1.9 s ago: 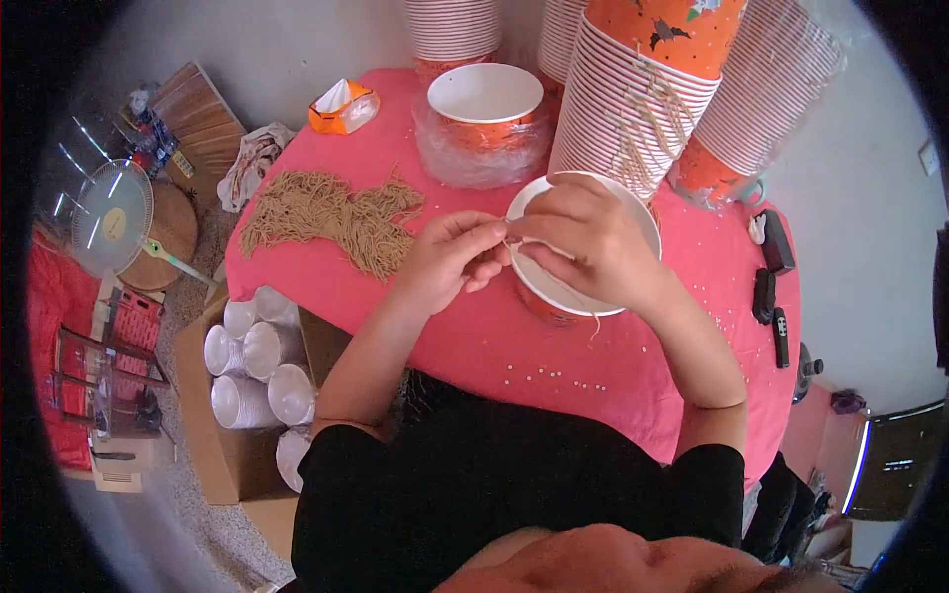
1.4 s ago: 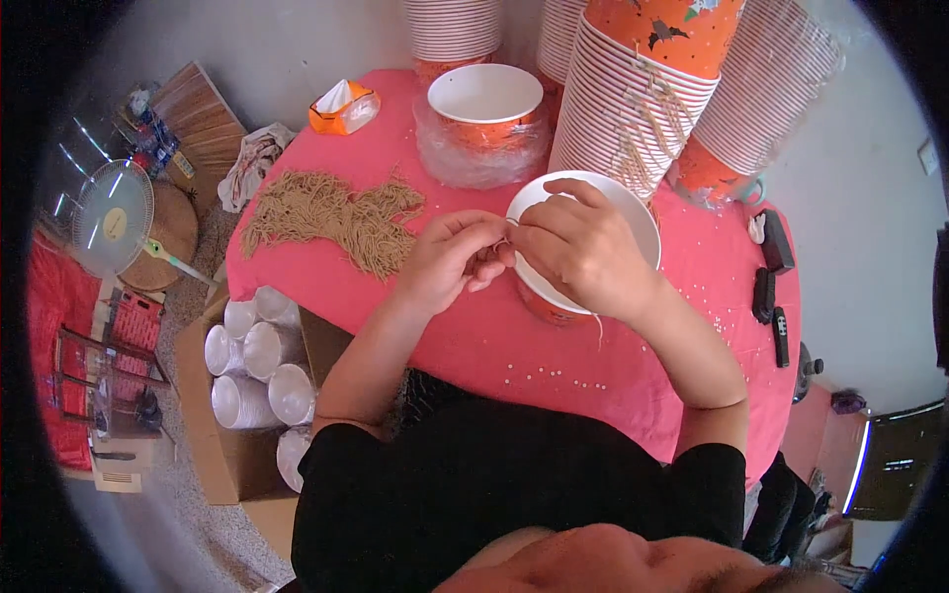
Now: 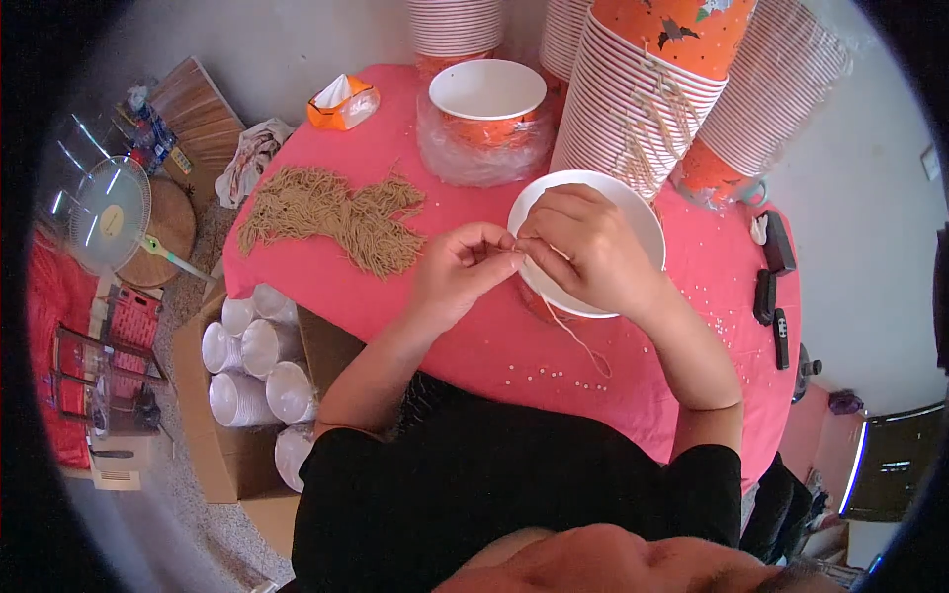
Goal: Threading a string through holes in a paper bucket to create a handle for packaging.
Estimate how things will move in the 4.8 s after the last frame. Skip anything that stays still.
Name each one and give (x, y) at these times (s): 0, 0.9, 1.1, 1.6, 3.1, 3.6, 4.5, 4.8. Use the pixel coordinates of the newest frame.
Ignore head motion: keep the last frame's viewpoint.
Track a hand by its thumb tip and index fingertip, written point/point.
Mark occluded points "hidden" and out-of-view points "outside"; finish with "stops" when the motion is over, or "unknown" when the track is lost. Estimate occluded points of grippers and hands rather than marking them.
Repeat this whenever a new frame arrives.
piece of tan twine: (552, 311) (546, 312) (547, 316) (558, 308) (537, 308) (532, 311) (544, 315) (589, 242)
left hand: (516, 258)/(518, 250) (513, 264)/(512, 251) (510, 255)/(506, 245) (503, 255)/(509, 256) (519, 265)/(524, 254) (512, 260)/(515, 252) (512, 262)/(516, 257) (494, 256)/(496, 250)
right hand: (531, 250)/(534, 238) (526, 268)/(535, 267) (523, 284)/(527, 258) (543, 272)/(533, 259) (560, 274)/(565, 263) (554, 273)/(559, 256) (540, 275)/(544, 261) (609, 241)/(608, 234)

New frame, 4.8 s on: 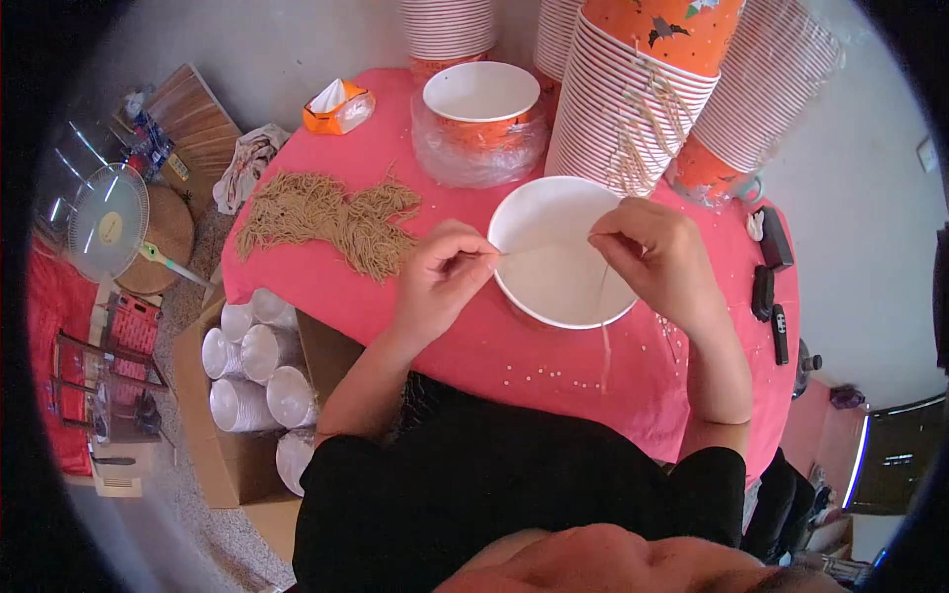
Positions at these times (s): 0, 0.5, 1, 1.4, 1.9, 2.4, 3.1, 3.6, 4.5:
piece of tan twine: (584, 240) (574, 236) (573, 237) (584, 219) (609, 197) (568, 252) (542, 251) (520, 247) (462, 211)
left hand: (490, 256)/(492, 250) (531, 271)/(534, 262) (523, 261)/(518, 261) (497, 257)/(492, 253) (495, 257)/(491, 256) (529, 263)/(532, 219) (519, 266)/(532, 249) (495, 252)/(503, 251) (403, 214)/(412, 214)
right hand: (604, 239)/(603, 232) (587, 245)/(591, 238) (591, 245)/(597, 241) (630, 219)/(630, 215) (677, 172)/(679, 166) (600, 227)/(603, 222) (574, 248)/(572, 240) (586, 248)/(587, 243) (645, 228)/(643, 226)

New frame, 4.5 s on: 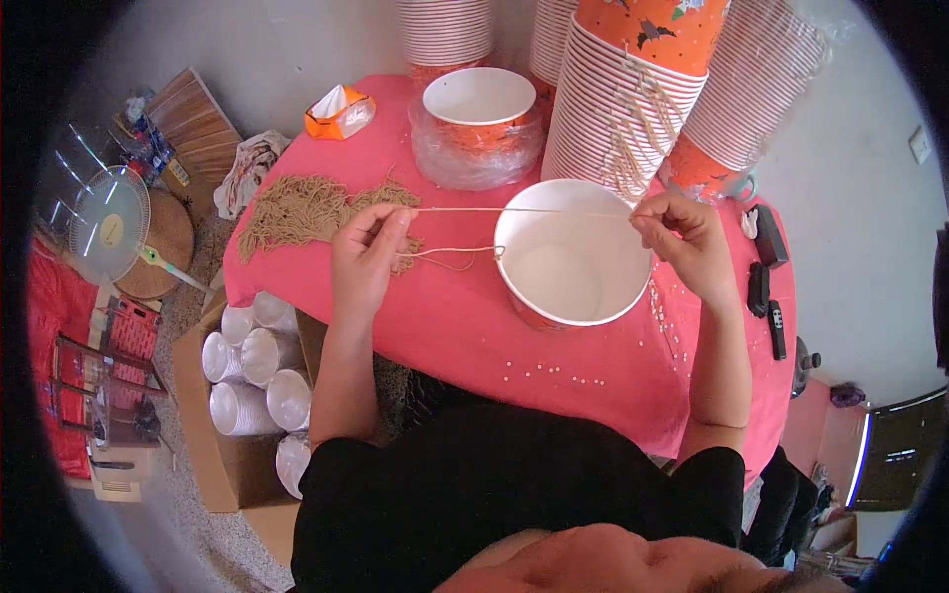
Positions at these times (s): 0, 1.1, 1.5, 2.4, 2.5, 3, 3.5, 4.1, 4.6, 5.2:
orange paper bucket with white inside: (571, 258) (571, 258) (571, 258) (557, 253) (551, 251) (557, 250) (559, 246) (558, 245) (557, 246) (525, 228)
piece of tan twine: (460, 209) (552, 238) (600, 241) (513, 206) (516, 197) (543, 183) (542, 179) (544, 180) (545, 181) (520, 214)
left hand: (402, 213)/(411, 213) (516, 236)/(518, 202) (587, 251)/(589, 243) (552, 254)/(550, 248) (547, 247)/(544, 240) (533, 210)/(531, 204) (531, 201)/(528, 196) (528, 194)/(525, 190) (528, 198)/(525, 194) (569, 279)/(561, 275)
right hand: (637, 223)/(635, 221) (617, 238)/(617, 232) (619, 242)/(618, 240) (647, 267)/(634, 249) (639, 266)/(630, 250) (587, 272)/(575, 258) (599, 269)/(590, 255) (616, 267)/(607, 256) (604, 280)/(602, 266) (602, 282)/(596, 269)

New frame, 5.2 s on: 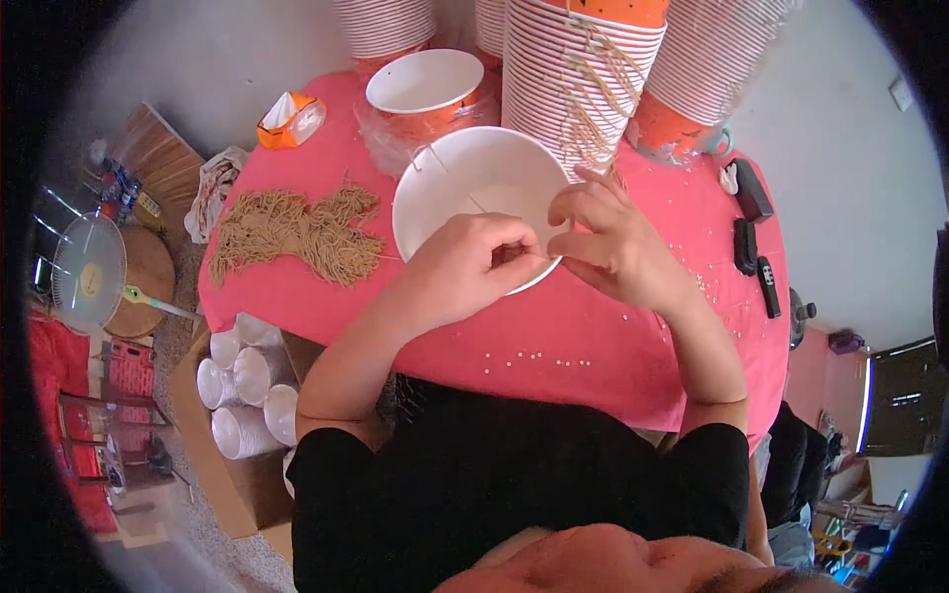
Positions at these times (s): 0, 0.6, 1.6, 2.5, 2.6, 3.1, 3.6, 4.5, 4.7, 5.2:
orange paper bucket with white inside: (485, 213) (482, 229) (481, 228) (473, 211) (478, 206) (505, 209) (506, 204) (515, 211) stops
piece of tan twine: (474, 202) (469, 213) (470, 208) (479, 207) (479, 193) (467, 177) (474, 228) (504, 211) (499, 208) (494, 203)
left hand: (535, 264)/(527, 260) (537, 283)/(529, 272) (545, 282)/(535, 275) (526, 281)/(523, 268) (515, 267)/(515, 251) (488, 226)/(490, 215) (506, 230)/(504, 208) (497, 275)/(506, 267) (504, 257)/(501, 249) (496, 255)/(500, 241)
right hand: (573, 262)/(564, 250) (572, 281)/(572, 268) (572, 282)/(570, 268) (557, 264)/(552, 245) (552, 252)/(546, 232) (525, 234)/(528, 210) (530, 216)/(533, 203) (546, 254)/(553, 241) (518, 258)/(526, 245) (511, 253)/(520, 236)

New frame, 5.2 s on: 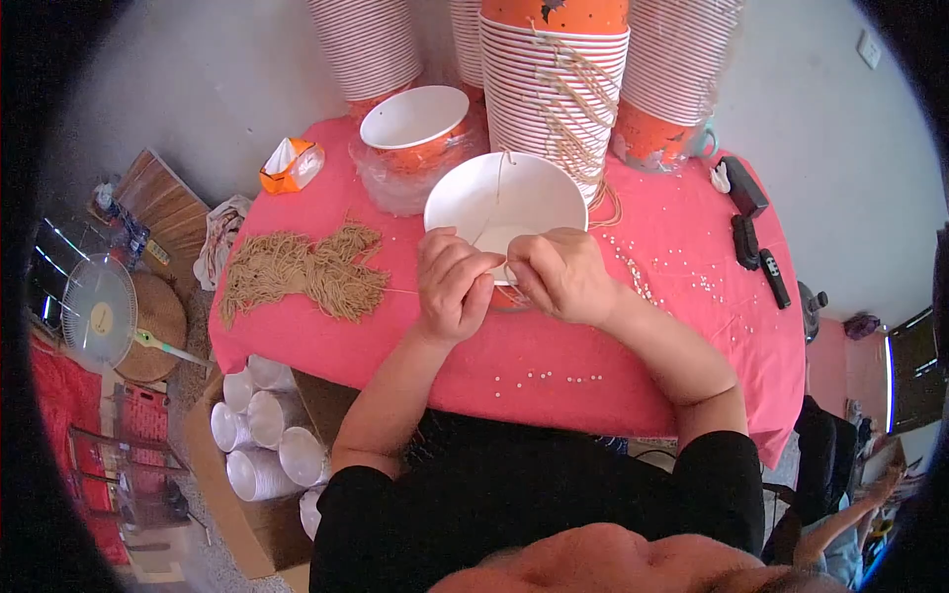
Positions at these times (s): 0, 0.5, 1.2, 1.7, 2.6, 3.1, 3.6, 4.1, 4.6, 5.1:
piece of tan twine: (488, 224) (487, 225) (486, 224) (487, 222) (486, 224) (486, 226) (497, 227) (503, 256) (510, 254) (508, 248)
left hand: (495, 274)/(497, 260) (495, 277)/(497, 264) (496, 279)/(496, 266) (495, 279)/(496, 268) (496, 279)/(495, 267) (495, 278)/(496, 267) (471, 256)/(470, 238) (469, 274)/(478, 256) (487, 267)/(490, 253) (486, 260)/(481, 253)

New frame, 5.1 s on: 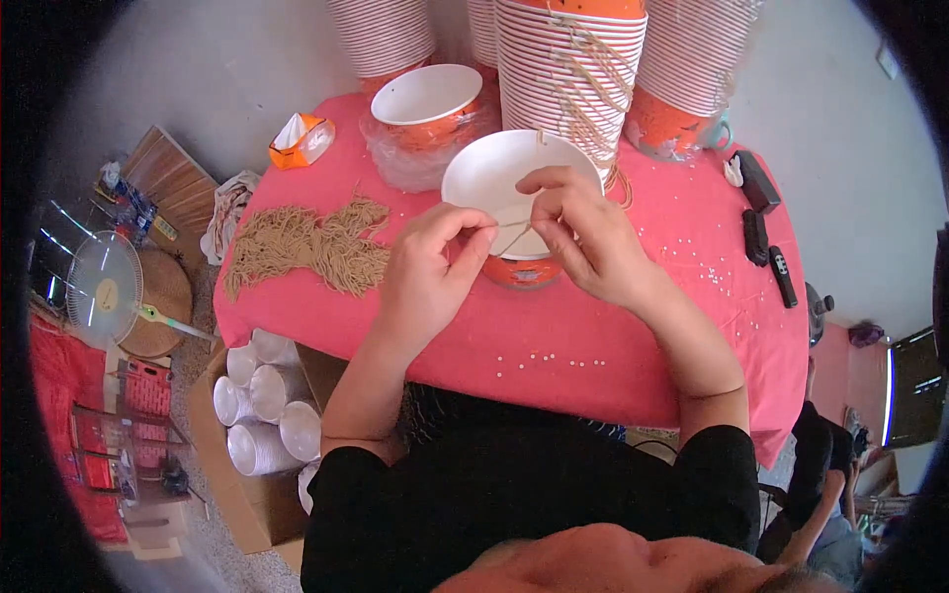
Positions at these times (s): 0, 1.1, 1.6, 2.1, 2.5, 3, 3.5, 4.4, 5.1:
piece of tan twine: (516, 225) (501, 228) (503, 239) (508, 237) (506, 237) (507, 239) (504, 241) (500, 243) (494, 227)
left hand: (493, 236)/(489, 230) (484, 254)/(495, 255) (499, 262)/(507, 267) (503, 265)/(494, 242) (496, 253)/(493, 236) (498, 252)/(498, 242) (496, 257)/(492, 250) (492, 253)/(489, 250) (484, 249)/(475, 243)
right hand: (538, 227)/(543, 217) (521, 253)/(488, 221) (519, 267)/(509, 249) (528, 241)/(526, 237) (521, 248)/(516, 239) (521, 252)/(517, 249) (518, 263)/(517, 254) (517, 263)/(518, 256) (515, 261)/(512, 249)

